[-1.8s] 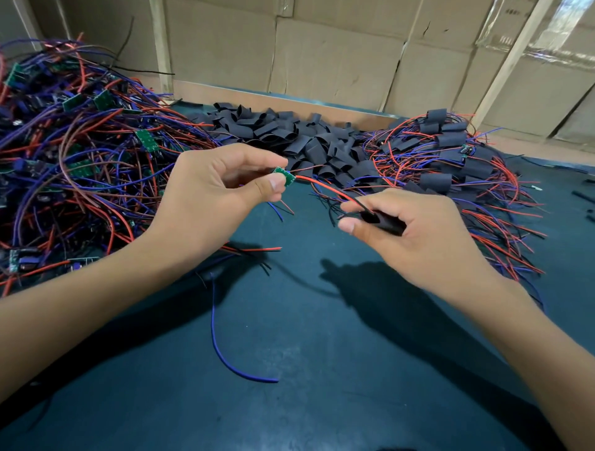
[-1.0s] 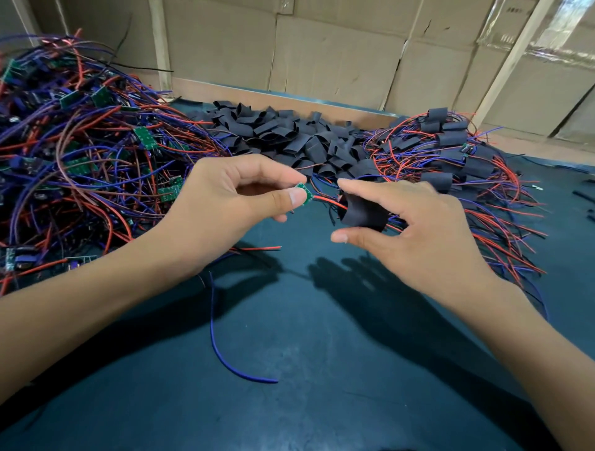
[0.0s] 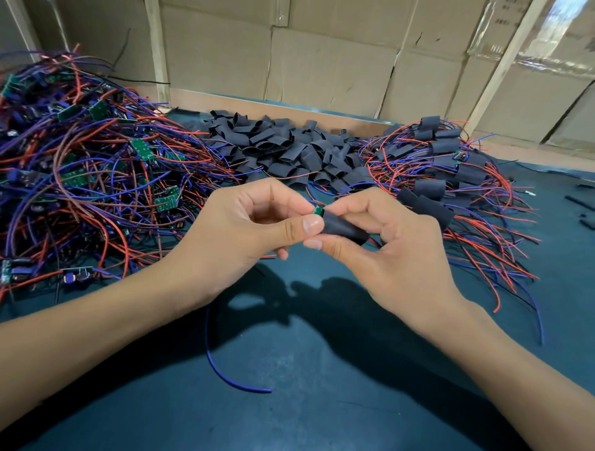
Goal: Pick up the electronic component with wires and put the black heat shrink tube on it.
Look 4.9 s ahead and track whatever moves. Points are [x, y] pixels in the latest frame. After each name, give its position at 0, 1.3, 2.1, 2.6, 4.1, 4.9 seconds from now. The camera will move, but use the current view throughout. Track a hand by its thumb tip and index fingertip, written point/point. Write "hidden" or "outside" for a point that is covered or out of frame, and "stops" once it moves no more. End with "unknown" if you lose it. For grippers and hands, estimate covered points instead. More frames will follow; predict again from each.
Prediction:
small green circuit board with wires: [319, 212] hidden hidden [354, 211] [377, 274] [366, 265]
black heat shrink tube: [343, 228] [413, 201] hidden hidden hidden hidden
black heat shrink tube: hidden hidden hidden hidden [268, 191] [316, 215]
left hand: [323, 226]/[312, 218] [225, 207]/[210, 199] [263, 199]/[266, 197] [349, 205]/[367, 162] [266, 199]/[271, 183] [319, 233]/[307, 217]
right hand: [310, 242]/[328, 217] [446, 172]/[438, 159] [348, 218]/[339, 214] [370, 191]/[359, 169] [370, 187]/[359, 207] [354, 205]/[354, 221]

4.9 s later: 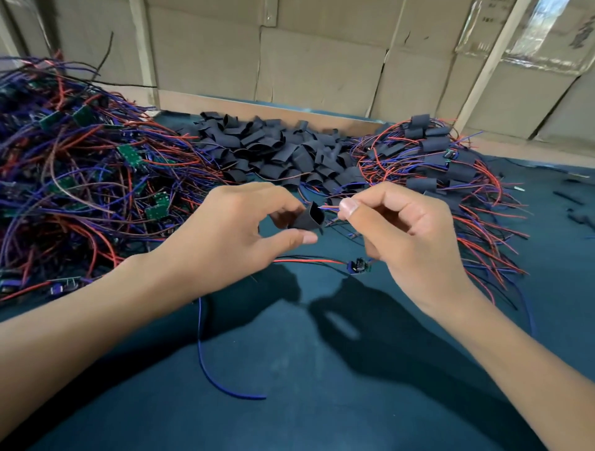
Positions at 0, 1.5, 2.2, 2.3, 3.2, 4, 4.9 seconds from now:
small green circuit board with wires: [358, 266] [353, 222] [323, 208] [323, 206] [316, 221] [357, 187] hidden
black heat shrink tube: [308, 218] [279, 197] [297, 206] [297, 206] [307, 219] [356, 186] hidden
left hand: [311, 236]/[298, 219] [281, 193]/[276, 192] [291, 215]/[285, 185] [291, 215]/[285, 185] [298, 225]/[295, 201] [293, 202]/[296, 174] [236, 185]/[227, 190]
right hand: [345, 207]/[345, 223] [344, 215]/[329, 199] [336, 224]/[332, 209] [340, 218]/[330, 208] [326, 229]/[327, 234] [365, 202]/[370, 171] [400, 176]/[395, 157]

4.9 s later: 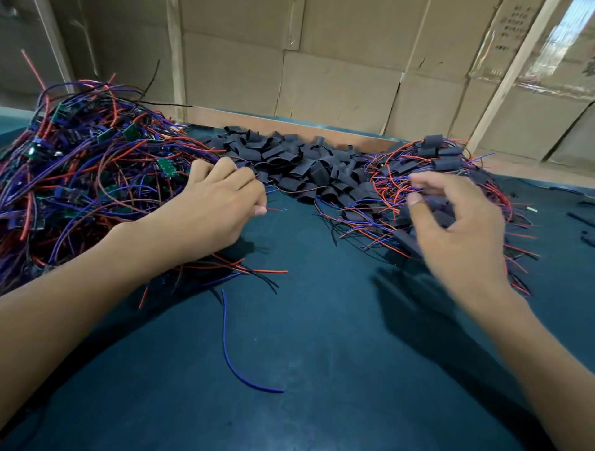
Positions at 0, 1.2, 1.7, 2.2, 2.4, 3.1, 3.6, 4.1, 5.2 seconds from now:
small green circuit board with wires: hidden [277, 236] [308, 246] [328, 251] [351, 257] [376, 251] [373, 253] [391, 240] [388, 244]
black heat shrink tube: hidden hidden hidden hidden hidden hidden hidden [316, 182] [294, 236]
left hand: [262, 199]/[252, 202] [295, 241]/[275, 248] [280, 240]/[280, 244] [293, 227]/[296, 229] [310, 237]/[311, 236] [282, 182]/[298, 178] [283, 191]/[294, 181] [323, 197]/[312, 176] [298, 253]/[301, 223]
right hand: [414, 196]/[410, 179] [371, 220]/[366, 213] [408, 217]/[406, 219] [337, 256]/[343, 225] [325, 258]/[325, 258] [358, 248]/[334, 241] [348, 249]/[338, 248] [358, 225]/[352, 237] [351, 238]/[344, 231]

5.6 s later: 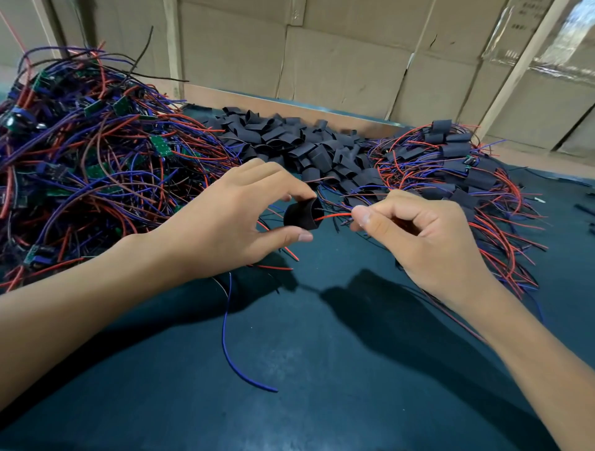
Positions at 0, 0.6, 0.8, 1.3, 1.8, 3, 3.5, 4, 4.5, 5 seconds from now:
small green circuit board with wires: [400, 226] [371, 251] [394, 237] [336, 216] [340, 218] [448, 199] hidden hidden hidden hidden
black heat shrink tube: [303, 214] [271, 191] [270, 191] [302, 208] [316, 217] [446, 199] [455, 213] hidden hidden hidden
small green circuit board with wires: [251, 241] [251, 241] [251, 241] [251, 241] [251, 241] [251, 241] [235, 255] [238, 253] [283, 205] [352, 223]
left hand: [309, 233]/[309, 195] [276, 193]/[276, 188] [276, 199]/[275, 185] [303, 219]/[305, 185] [314, 225]/[315, 197] [263, 222]/[266, 198] [236, 243]/[257, 244] [238, 267]/[258, 259] [272, 222]/[310, 182] [303, 218]/[313, 202]
right hand: [362, 211]/[356, 231] [342, 244]/[347, 248] [355, 217]/[372, 228] [353, 225]/[343, 223] [353, 225]/[345, 224] [459, 206]/[461, 197] [443, 226]/[423, 207] [437, 230]/[408, 213] [383, 200]/[375, 189] [339, 236]/[346, 226]

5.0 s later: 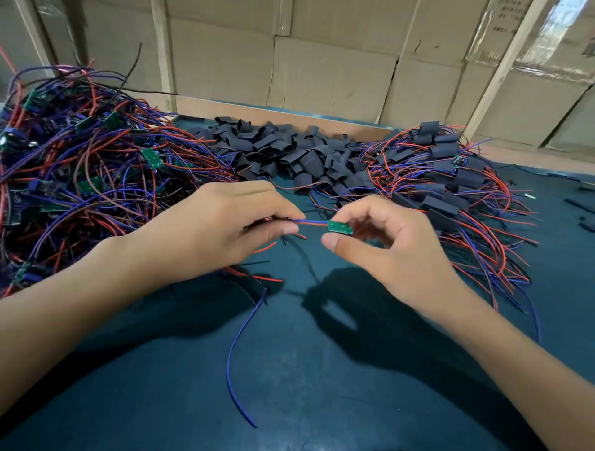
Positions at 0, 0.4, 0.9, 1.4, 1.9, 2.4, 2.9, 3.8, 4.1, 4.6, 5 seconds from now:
small green circuit board with wires: [339, 228] [354, 269] [347, 274] [353, 269] [380, 228] [388, 225] [391, 298] [391, 207] [406, 203] [378, 211] [336, 221]
black heat shrink tube: hidden hidden hidden hidden [273, 181] [305, 216] [298, 236] [259, 189] [263, 191] [251, 190] [301, 215]
left hand: [291, 224]/[300, 209] [294, 227]/[304, 221] [287, 215]/[276, 210] [254, 182]/[242, 173] [276, 190]/[286, 157] [298, 227]/[310, 168] [293, 234]/[311, 216] [253, 191]/[263, 163] [256, 192]/[263, 171] [250, 195]/[261, 167] [287, 220]/[304, 187]
right hand: [327, 241]/[334, 231] [342, 280]/[311, 217] [318, 250]/[294, 243] [301, 269]/[305, 280] [337, 217]/[334, 222] [338, 210]/[344, 229] [323, 235]/[325, 258] [392, 192]/[385, 161] [381, 186]/[405, 149] [359, 220]/[358, 202] [331, 233]/[335, 212]

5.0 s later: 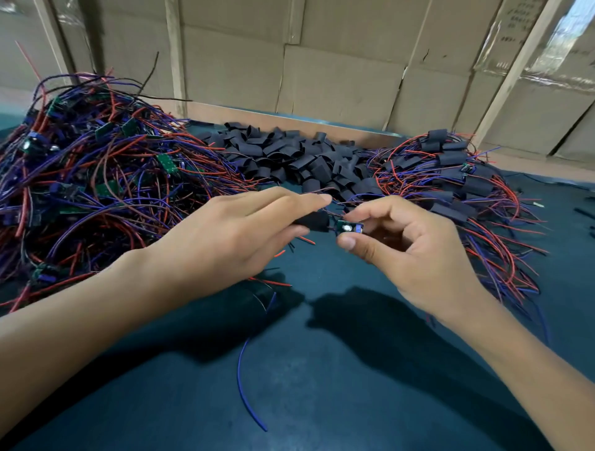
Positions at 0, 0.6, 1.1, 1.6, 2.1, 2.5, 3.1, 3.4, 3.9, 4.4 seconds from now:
small green circuit board with wires: [348, 228] [339, 221] [335, 227] [328, 233] [316, 242] [316, 248] [316, 257] [319, 265] [309, 266] [434, 203]
black heat shrink tube: [313, 221] [319, 224] [320, 225] [317, 235] [306, 244] [308, 249] [312, 258] [315, 266] [307, 266] [432, 203]
left hand: [300, 226]/[316, 194] [301, 224]/[318, 193] [308, 238]/[324, 195] [305, 245]/[331, 200] [304, 251]/[312, 234] [309, 252]/[331, 215] [302, 255]/[335, 214] [300, 263]/[335, 223] [315, 269]/[335, 209] [249, 239]/[247, 216]
right hand: [344, 239]/[347, 219] [353, 226]/[351, 223] [353, 224]/[346, 226] [343, 233]/[336, 232] [335, 242]/[323, 240] [321, 252]/[325, 252] [321, 258]/[329, 253] [321, 265]/[321, 259] [317, 273]/[316, 262] [443, 215]/[437, 201]

